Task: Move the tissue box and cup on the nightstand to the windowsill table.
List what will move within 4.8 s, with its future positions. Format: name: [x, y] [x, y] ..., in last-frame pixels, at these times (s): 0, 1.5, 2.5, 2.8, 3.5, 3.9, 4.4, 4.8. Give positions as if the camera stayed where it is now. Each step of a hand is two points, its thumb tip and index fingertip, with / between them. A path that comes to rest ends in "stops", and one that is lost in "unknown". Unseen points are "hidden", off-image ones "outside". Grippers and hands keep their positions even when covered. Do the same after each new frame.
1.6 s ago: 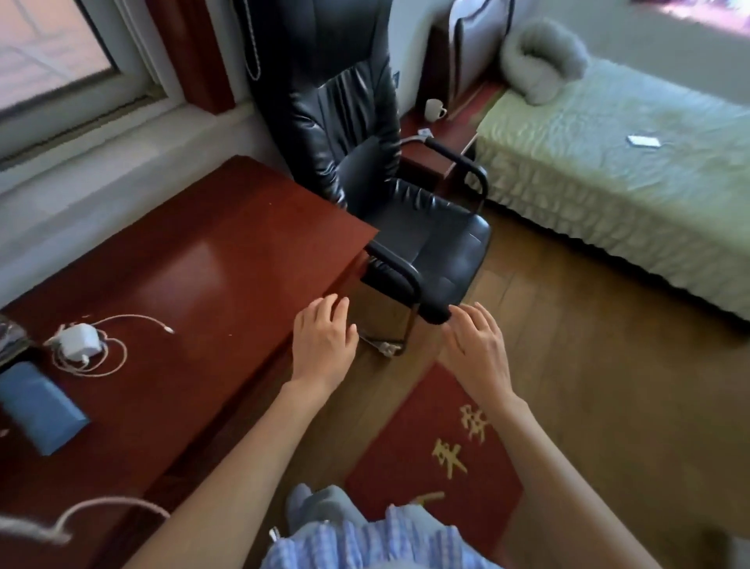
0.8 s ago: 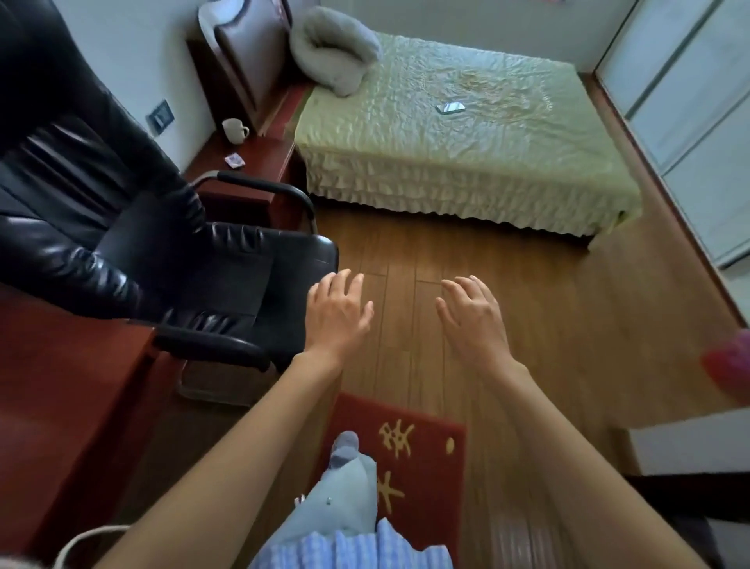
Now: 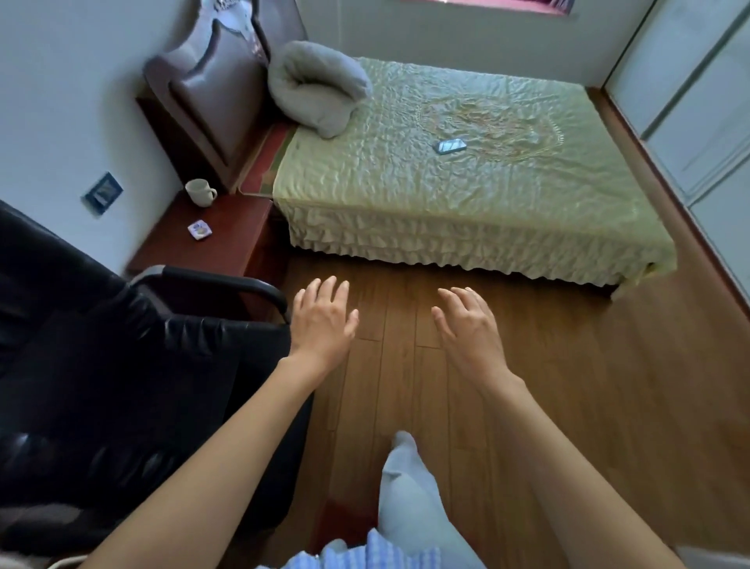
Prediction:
small purple and white tissue pack: [199, 230] [199, 230] [199, 230] [199, 230] [202, 224] [203, 221] [178, 187] [159, 141]
white ceramic mug: [200, 192] [200, 192] [200, 192] [200, 192] [199, 191] [198, 191] [195, 166] [179, 126]
left hand: [354, 309]/[341, 280] [249, 147]/[234, 142] [198, 210]/[183, 212] [205, 226]/[187, 232] [205, 226]/[193, 224] [204, 223]/[194, 220] [181, 189]/[168, 185] [163, 145]/[146, 138]
right hand: [437, 308]/[444, 290] [285, 112]/[281, 111] [218, 167]/[217, 171] [219, 182]/[215, 183] [210, 192]/[214, 192] [209, 187]/[213, 192] [199, 159]/[206, 156] [181, 116]/[186, 114]

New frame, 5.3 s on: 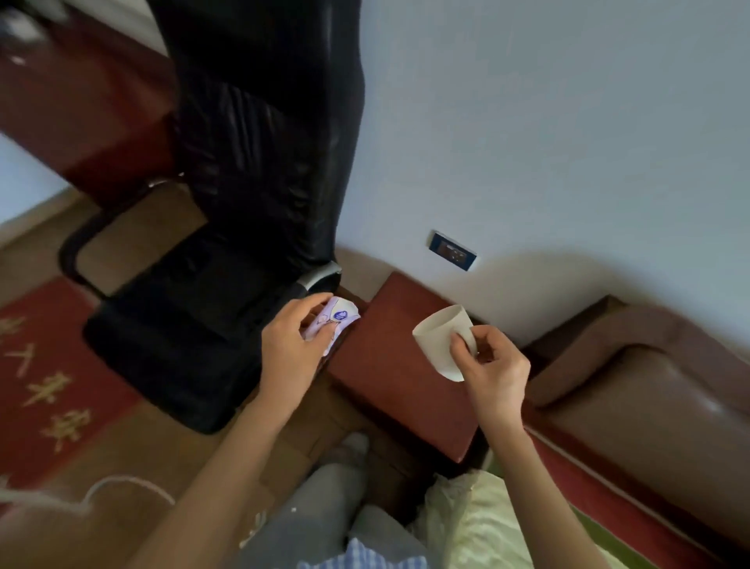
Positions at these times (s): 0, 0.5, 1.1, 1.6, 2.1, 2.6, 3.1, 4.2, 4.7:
small purple and white tissue pack: [333, 320] [127, 501] outside outside outside outside outside outside [33, 4]
white ceramic mug: [445, 341] [290, 421] outside outside outside outside outside outside [8, 6]
left hand: [329, 325]/[329, 297] [118, 518]/[104, 486] outside outside outside outside outside outside outside
right hand: [457, 340]/[461, 349] [285, 420]/[286, 425] outside outside outside outside outside outside outside

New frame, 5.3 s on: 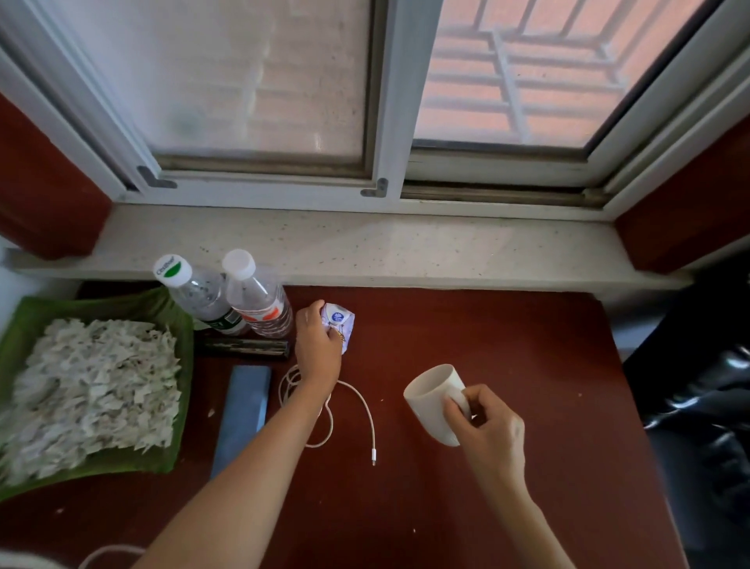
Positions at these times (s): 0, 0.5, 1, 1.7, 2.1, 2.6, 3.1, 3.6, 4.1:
white ceramic mug: [437, 404] [431, 385] [403, 327] [403, 325] [404, 338] [395, 323] stops
left hand: [329, 333]/[325, 309] [344, 356]/[343, 336] [354, 467]/[354, 437] [360, 493]/[359, 457] [357, 494]/[358, 456] [359, 496]/[358, 457] [358, 495]/[358, 455] [359, 496]/[359, 455] [358, 493]/[357, 461]
right hand: [450, 405]/[459, 420] [445, 384]/[453, 402] [419, 334]/[415, 352] [419, 346]/[419, 352] [410, 376]/[418, 375] [386, 363]/[394, 365] [392, 361]/[398, 361] [388, 366]/[400, 352] [416, 425]/[430, 394]

